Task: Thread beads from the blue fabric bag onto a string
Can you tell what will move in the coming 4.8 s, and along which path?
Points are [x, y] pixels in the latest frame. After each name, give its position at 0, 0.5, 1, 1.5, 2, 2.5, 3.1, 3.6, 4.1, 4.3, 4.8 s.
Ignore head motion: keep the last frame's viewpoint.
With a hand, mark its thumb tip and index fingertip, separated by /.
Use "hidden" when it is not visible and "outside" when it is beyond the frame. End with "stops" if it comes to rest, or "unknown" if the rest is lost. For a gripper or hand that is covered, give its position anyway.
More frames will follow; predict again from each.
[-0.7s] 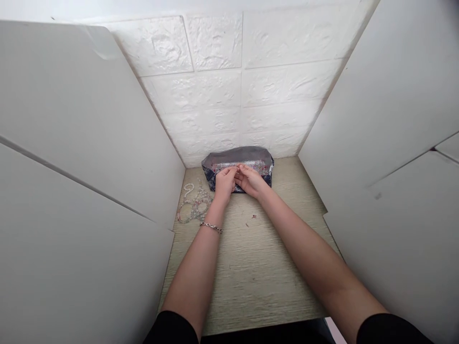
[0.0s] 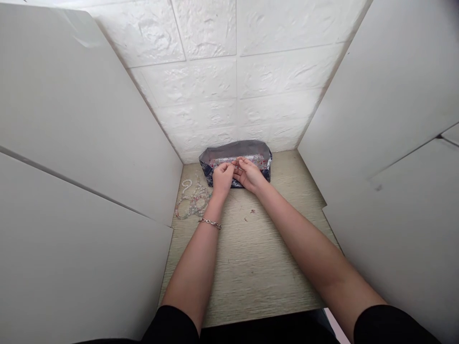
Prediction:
thin clear beading string: [234, 165] [234, 165] [233, 164] [233, 157] [235, 156] [236, 157] [235, 157] [235, 159] [234, 159] [234, 159] [236, 164]
left hand: [232, 168]/[235, 171] [232, 167]/[234, 172] [233, 164]/[233, 167] [234, 158]/[236, 161] [236, 158]/[238, 160] [237, 158]/[239, 162] [236, 159]/[238, 163] [236, 158]/[237, 164] [235, 158]/[234, 165] [236, 158]/[232, 168] [236, 164]/[237, 170]
right hand: [239, 161]/[239, 160] [240, 161]/[240, 159] [245, 146]/[243, 148] [244, 138]/[243, 145] [238, 154]/[236, 153] [238, 155]/[238, 153] [237, 157]/[237, 155] [236, 158]/[236, 158] stops

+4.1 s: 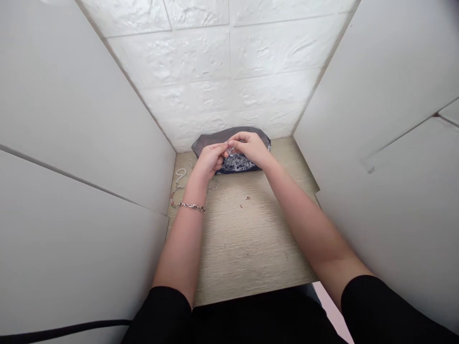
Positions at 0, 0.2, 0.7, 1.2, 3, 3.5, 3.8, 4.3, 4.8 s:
thin clear beading string: [227, 145] [228, 146] [230, 151] [230, 155] [231, 160] stops
left hand: [229, 144]/[227, 152] [230, 145]/[226, 155] [230, 151]/[231, 157] [230, 156]/[232, 159] [232, 160]/[233, 164] stops

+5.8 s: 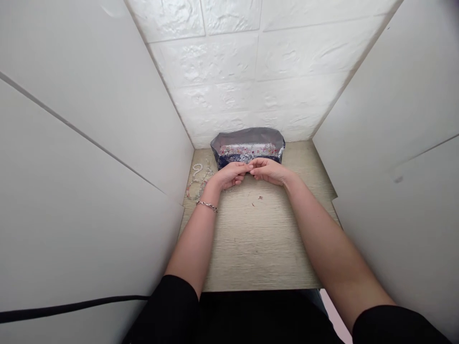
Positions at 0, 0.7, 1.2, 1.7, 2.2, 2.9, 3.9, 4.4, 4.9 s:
thin clear beading string: [250, 167] [249, 163] [251, 167] [250, 166] [250, 166] [249, 165] [247, 161] [247, 159] [245, 156]
left hand: [254, 168]/[248, 172] [247, 164]/[245, 168] [250, 167]/[249, 171] [252, 168]/[251, 172] [251, 168]/[251, 171] [251, 165]/[252, 169] [249, 159]/[249, 164] [249, 159]/[249, 163] [245, 155]/[245, 161]
right hand: [252, 174]/[249, 169] [254, 159]/[250, 159] [254, 162]/[252, 159] [252, 164]/[249, 161] [252, 164]/[250, 162] [251, 164]/[248, 162] [248, 160]/[247, 157] [247, 156]/[245, 159] [249, 155]/[247, 160]

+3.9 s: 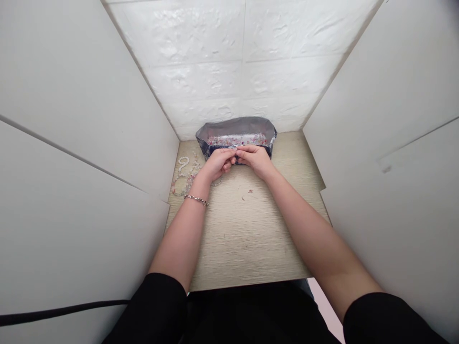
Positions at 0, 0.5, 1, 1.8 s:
right hand: [237, 152]/[236, 149] [235, 148]/[234, 151] [237, 147]/[235, 152] [235, 138]/[237, 138]

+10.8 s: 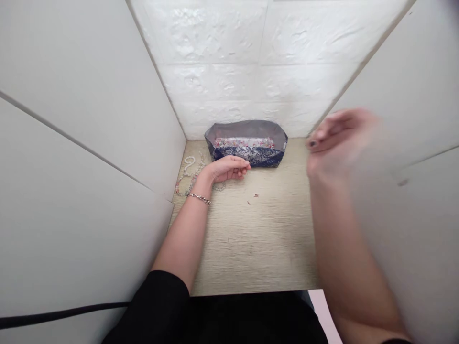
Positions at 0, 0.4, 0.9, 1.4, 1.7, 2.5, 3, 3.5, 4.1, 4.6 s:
small bead: hidden hidden hidden [256, 122] [250, 154] stops
right hand: [331, 118]/[314, 127] [250, 145]/[247, 142] [244, 150]/[247, 152] [258, 124]/[257, 125] [255, 150]/[256, 155] [254, 153]/[250, 154] [254, 152]/[251, 154] [257, 152]/[253, 153] [259, 150]/[255, 151] [256, 151]/[252, 154]

